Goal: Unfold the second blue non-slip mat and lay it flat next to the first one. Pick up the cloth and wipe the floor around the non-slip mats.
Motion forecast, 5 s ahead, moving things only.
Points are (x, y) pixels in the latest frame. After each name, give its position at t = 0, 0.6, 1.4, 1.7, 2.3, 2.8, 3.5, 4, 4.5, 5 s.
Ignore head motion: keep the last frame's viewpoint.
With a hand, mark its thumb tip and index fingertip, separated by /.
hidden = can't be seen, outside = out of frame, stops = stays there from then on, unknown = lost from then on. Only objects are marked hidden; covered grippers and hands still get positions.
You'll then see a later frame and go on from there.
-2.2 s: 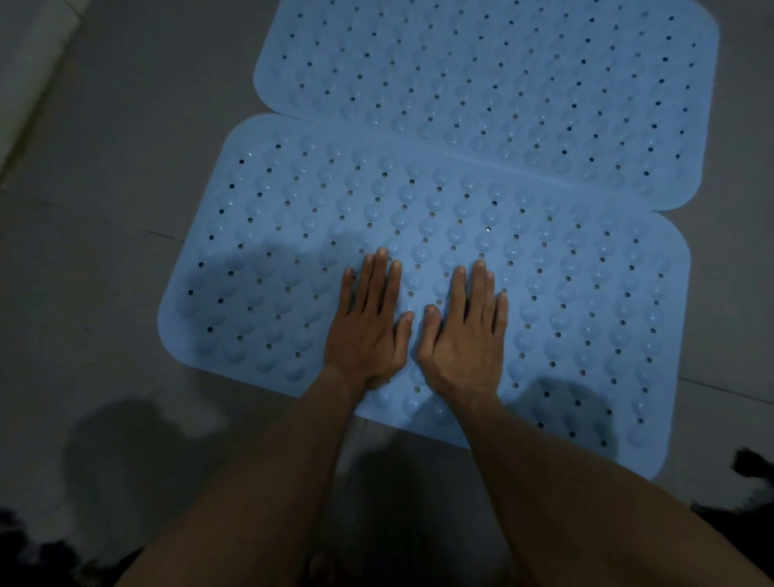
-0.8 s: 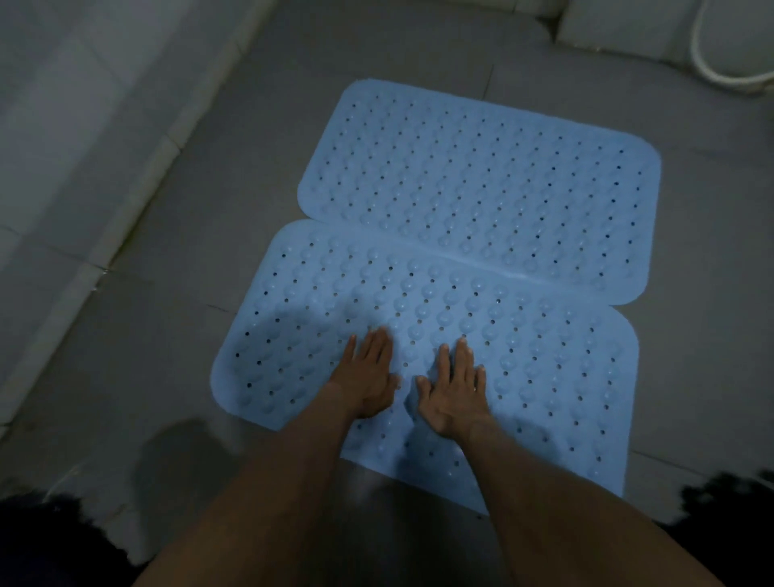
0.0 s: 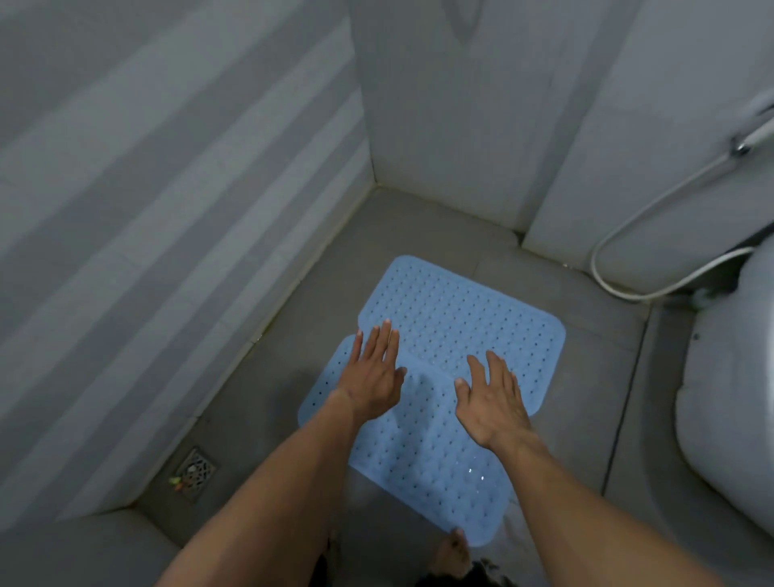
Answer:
grey-brown cloth: hidden hidden hidden hidden hidden hidden outside outside (181, 271) (263, 354)
left hand: (403, 363)/(393, 326) (309, 147)/(274, 82) unknown
right hand: (463, 375)/(474, 352) (426, 177)/(446, 148) outside unknown

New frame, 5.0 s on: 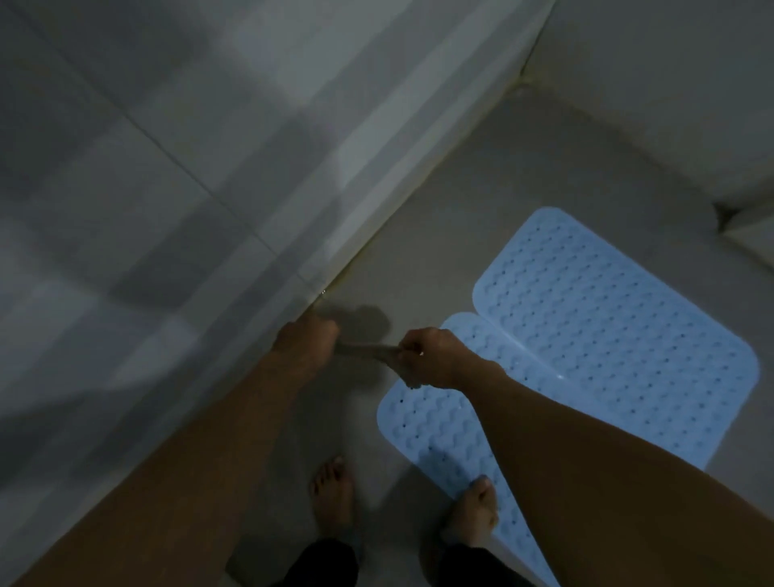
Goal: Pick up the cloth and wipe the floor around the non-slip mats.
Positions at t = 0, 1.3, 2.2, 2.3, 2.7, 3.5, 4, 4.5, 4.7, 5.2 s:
grey-brown cloth: (373, 353) (384, 328) (427, 264) (439, 248) (466, 210) (474, 203) (474, 205) (491, 183) (510, 169) (554, 169)
left hand: (325, 335)/(321, 337) (375, 329)/(375, 304) (422, 266)/(421, 239) (433, 251)/(432, 226) (464, 212)/(462, 190) (469, 206)/(467, 184) (469, 204)/(466, 183) (493, 182)/(485, 163) (512, 169)/(508, 148) (557, 172)/(550, 152)
right hand: (404, 352)/(400, 360) (389, 345)/(405, 325) (430, 275)/(451, 258) (441, 261)/(462, 244) (472, 223)/(491, 205) (480, 214)/(499, 196) (480, 213)/(499, 197) (499, 191)/(516, 177) (520, 176)/(539, 160) (565, 178)/(583, 163)

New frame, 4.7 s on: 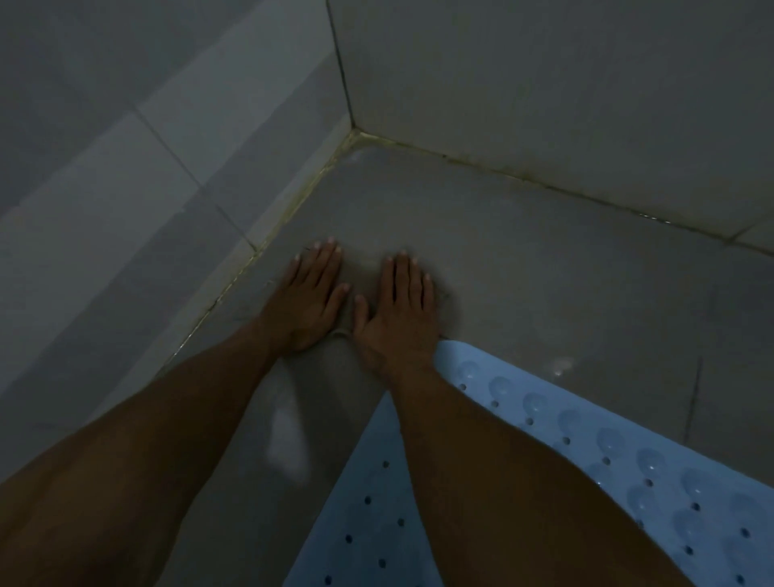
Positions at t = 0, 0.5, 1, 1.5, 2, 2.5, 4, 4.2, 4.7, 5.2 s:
grey-brown cloth: (356, 281) (439, 265) (621, 315) outside outside outside outside outside outside outside
left hand: (343, 286)/(335, 249) (428, 275)/(414, 238) (611, 325)/(584, 284) outside outside outside outside outside outside outside
right hand: (362, 294)/(395, 257) (449, 281)/(478, 244) (641, 343)/(673, 303) outside outside outside outside outside outside outside

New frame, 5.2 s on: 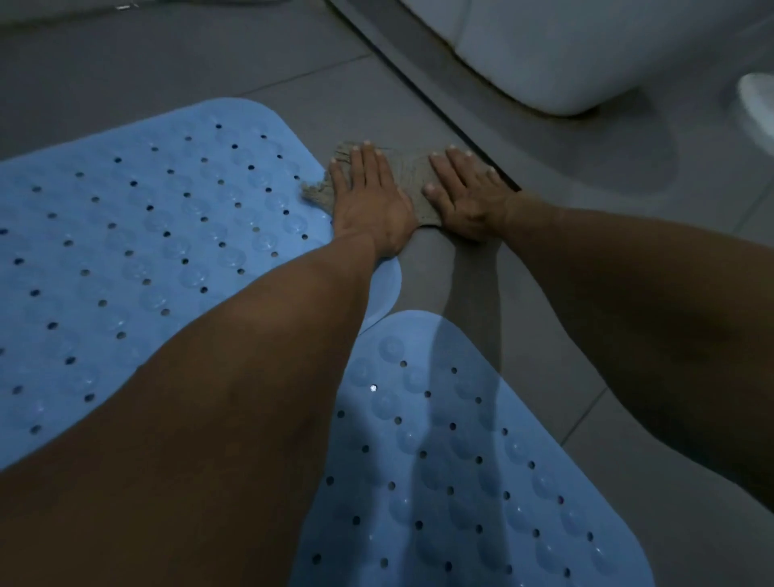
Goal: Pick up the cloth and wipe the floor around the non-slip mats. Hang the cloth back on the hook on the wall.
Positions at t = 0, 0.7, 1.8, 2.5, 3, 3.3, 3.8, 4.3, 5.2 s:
grey-brown cloth: (409, 179) (430, 206) (669, 465) outside outside outside outside outside hidden
left hand: (399, 192)/(373, 155) (425, 221)/(398, 188) (659, 479)/(634, 410) outside outside outside outside outside unknown
right hand: (428, 186)/(437, 157) (453, 212)/(453, 176) (703, 504)/(715, 440) outside outside outside outside outside unknown

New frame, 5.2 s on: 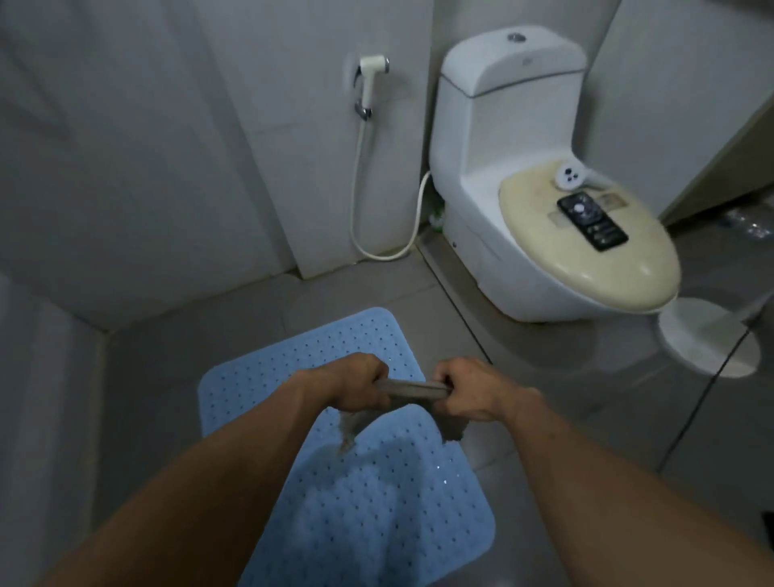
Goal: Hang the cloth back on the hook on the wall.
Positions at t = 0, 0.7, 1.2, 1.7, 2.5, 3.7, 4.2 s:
grey-brown cloth: (409, 398) (289, 233) hidden hidden hidden hidden hidden
left hand: (388, 396)/(379, 393) (207, 226)/(123, 225) unknown
right hand: (435, 406)/(440, 396) (358, 182)/(360, 155) unknown

